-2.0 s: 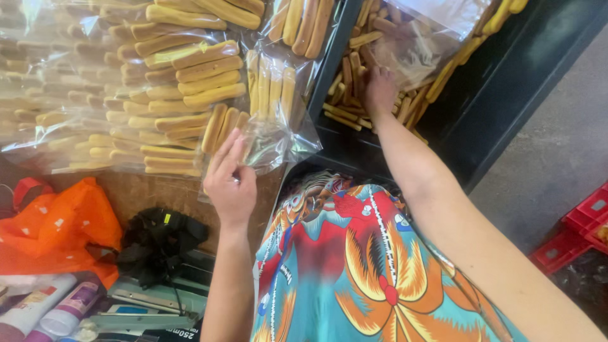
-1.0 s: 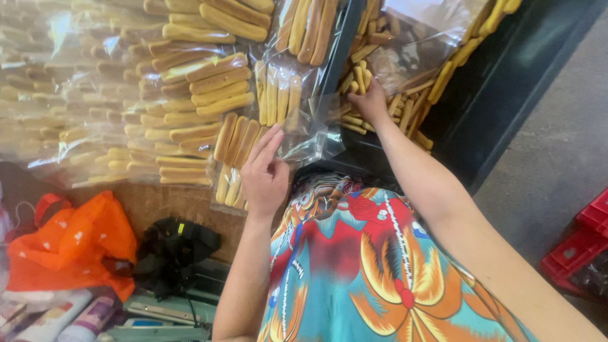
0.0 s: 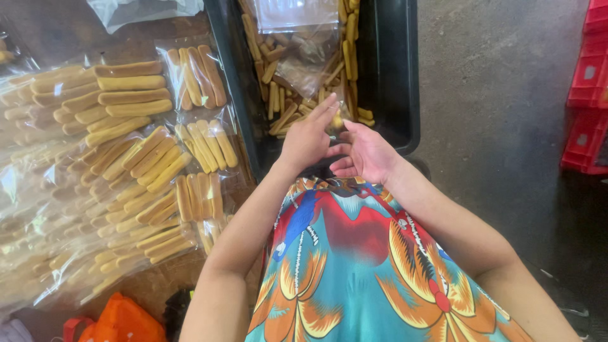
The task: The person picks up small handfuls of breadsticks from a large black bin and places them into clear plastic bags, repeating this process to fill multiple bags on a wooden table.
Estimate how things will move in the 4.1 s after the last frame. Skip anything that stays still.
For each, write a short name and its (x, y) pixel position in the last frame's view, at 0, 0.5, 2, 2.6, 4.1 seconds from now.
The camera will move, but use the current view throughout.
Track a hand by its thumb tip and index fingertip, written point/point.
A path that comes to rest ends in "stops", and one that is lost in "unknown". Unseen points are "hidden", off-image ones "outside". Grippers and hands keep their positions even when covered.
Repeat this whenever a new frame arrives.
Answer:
clear plastic bag: (333, 122) (323, 103) (289, 87) (5, 39) (5, 39)
handful of breadsticks: (335, 123) (323, 108) (288, 96) (5, 39) (5, 39)
left hand: (322, 134)/(337, 106) (308, 112)/(276, 84) (247, 95)/(250, 88) outside (241, 186)/(229, 180)
right hand: (350, 123)/(336, 137) (344, 104)/(364, 107) (317, 114)/(320, 93) (343, 123)/(348, 110) (305, 8)/(304, 6)

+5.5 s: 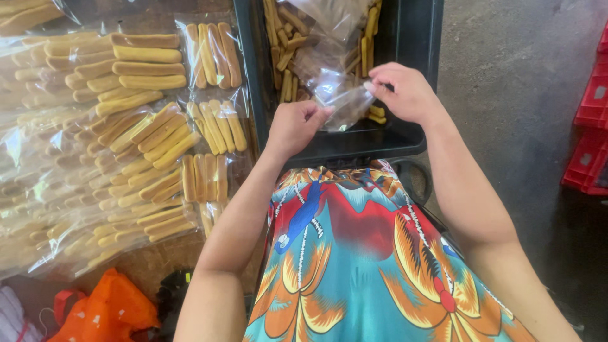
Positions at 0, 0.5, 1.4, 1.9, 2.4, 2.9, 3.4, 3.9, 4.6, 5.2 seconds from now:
clear plastic bag: (342, 103) (315, 93) (196, 129) (186, 160) (219, 121) (288, 88) (282, 88) (203, 161) (210, 164) (263, 102)
handful of breadsticks: hidden hidden hidden hidden (319, 121) (356, 120) (325, 111) (294, 111) (290, 110) (342, 93)
left hand: (326, 113)/(317, 120) (336, 121)/(327, 115) (181, 157)/(175, 132) (181, 183)/(172, 161) (212, 142)/(209, 119) (275, 109)/(284, 84) (260, 104)/(265, 80) (201, 183)/(192, 163) (198, 183)/(194, 163) (265, 116)/(275, 96)
right hand: (368, 89)/(373, 85) (332, 104)/(340, 108) (290, 118)/(280, 103) (298, 113)/(298, 107) (334, 133)/(329, 119) (361, 142)/(354, 120) (328, 126)/(333, 112) (308, 108)/(303, 104) (300, 119)/(300, 107) (338, 117)/(342, 96)

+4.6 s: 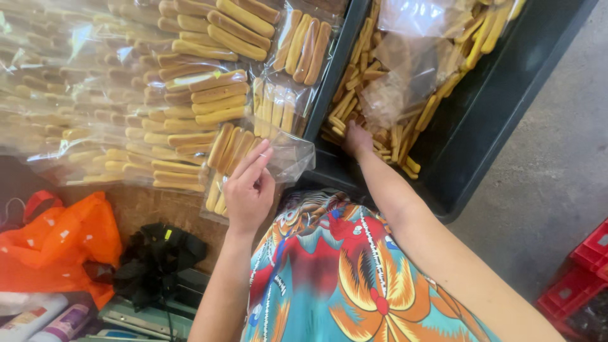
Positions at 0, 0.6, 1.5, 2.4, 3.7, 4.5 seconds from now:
clear plastic bag: (283, 157) (336, 115) (375, 123) (387, 139) (386, 150) (376, 168)
handful of breadsticks: (340, 126) (404, 137) (380, 155) (385, 140) (381, 159) (376, 170)
left hand: (264, 168)/(271, 150) (339, 132)/(356, 120) (372, 143)/(393, 122) (382, 156)/(412, 129) (395, 168)/(392, 149) (389, 186)/(396, 169)
right hand: (345, 139)/(350, 128) (396, 160)/(406, 143) (385, 179)/(388, 164) (414, 168)/(443, 142) (425, 192)/(444, 153) (420, 218)/(412, 174)

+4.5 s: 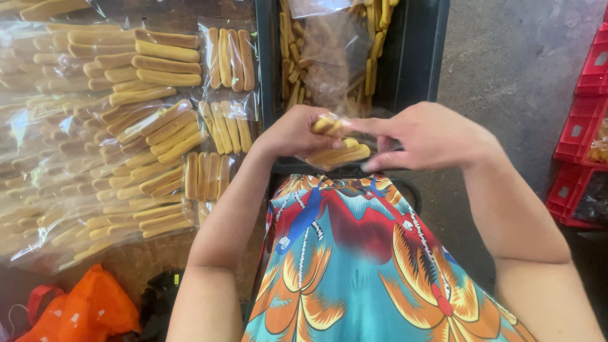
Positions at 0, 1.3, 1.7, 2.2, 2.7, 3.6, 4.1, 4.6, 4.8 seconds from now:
clear plastic bag: (337, 143) hidden outside stops
handful of breadsticks: (337, 144) hidden outside stops
clear plastic bag: hidden hidden hidden hidden hidden (345, 54) (333, 57) (362, 91) (362, 80)
single breadstick: hidden hidden (370, 122) (355, 99) hidden hidden hidden hidden hidden
right hand: (369, 163)/(349, 127) (352, 117)/(356, 103) (370, 130)/(375, 119) (355, 102)/(359, 89) (352, 26)/(357, 13) (389, 148)/(384, 136) (398, 119)/(397, 112) (370, 94)/(377, 102) (370, 85)/(383, 86)

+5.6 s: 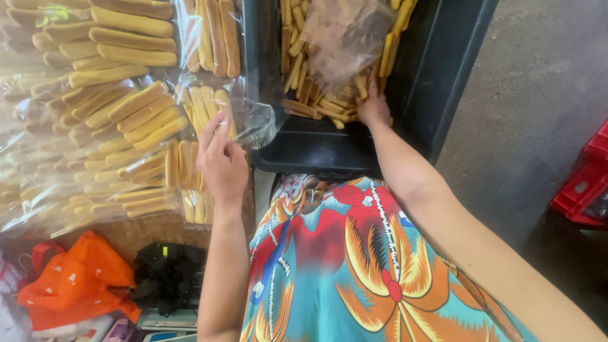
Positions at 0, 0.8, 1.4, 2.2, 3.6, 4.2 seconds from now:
clear plastic bag: (249, 123) (245, 115) (246, 114) (288, 119) (347, 111) (371, 120)
handful of breadsticks: hidden hidden hidden (346, 113) (370, 136) (371, 120)
left hand: (225, 142)/(227, 118) (210, 153)/(208, 127) (209, 154)/(208, 128) (261, 129)/(265, 105) (329, 132)/(344, 106) (354, 139)/(380, 101)
right hand: (358, 98)/(376, 76) (358, 97)/(362, 91) (351, 106)/(364, 83) (354, 130)/(355, 111) (364, 162)/(375, 138) (380, 159)/(398, 113)

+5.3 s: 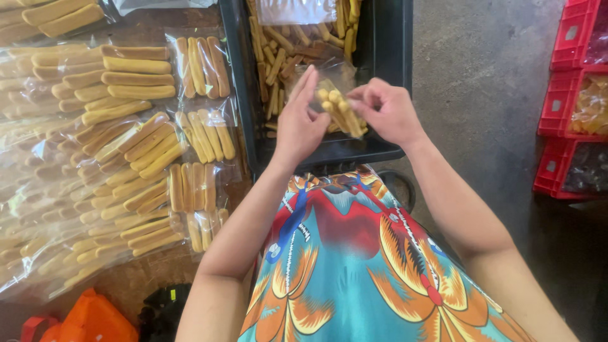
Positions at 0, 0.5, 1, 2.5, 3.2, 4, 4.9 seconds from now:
clear plastic bag: (340, 106) (354, 126) (322, 100) outside outside outside hidden
handful of breadsticks: (340, 111) (352, 136) (318, 120) outside outside outside hidden
white translucent plastic bag: (161, 5) (161, 5) (161, 5) (161, 5) (161, 5) outside hidden
left hand: (322, 116)/(313, 69) (347, 148)/(352, 116) (311, 104)/(314, 100) (84, 1)/outside (127, 9)/outside outside (242, 159)/(238, 146)
right hand: (352, 106)/(369, 105) (393, 87)/(404, 93) (328, 136)/(320, 131) (336, 138)/(339, 127) (330, 126)/(336, 117) (344, 129)/(351, 118) (325, 56)/(327, 53)

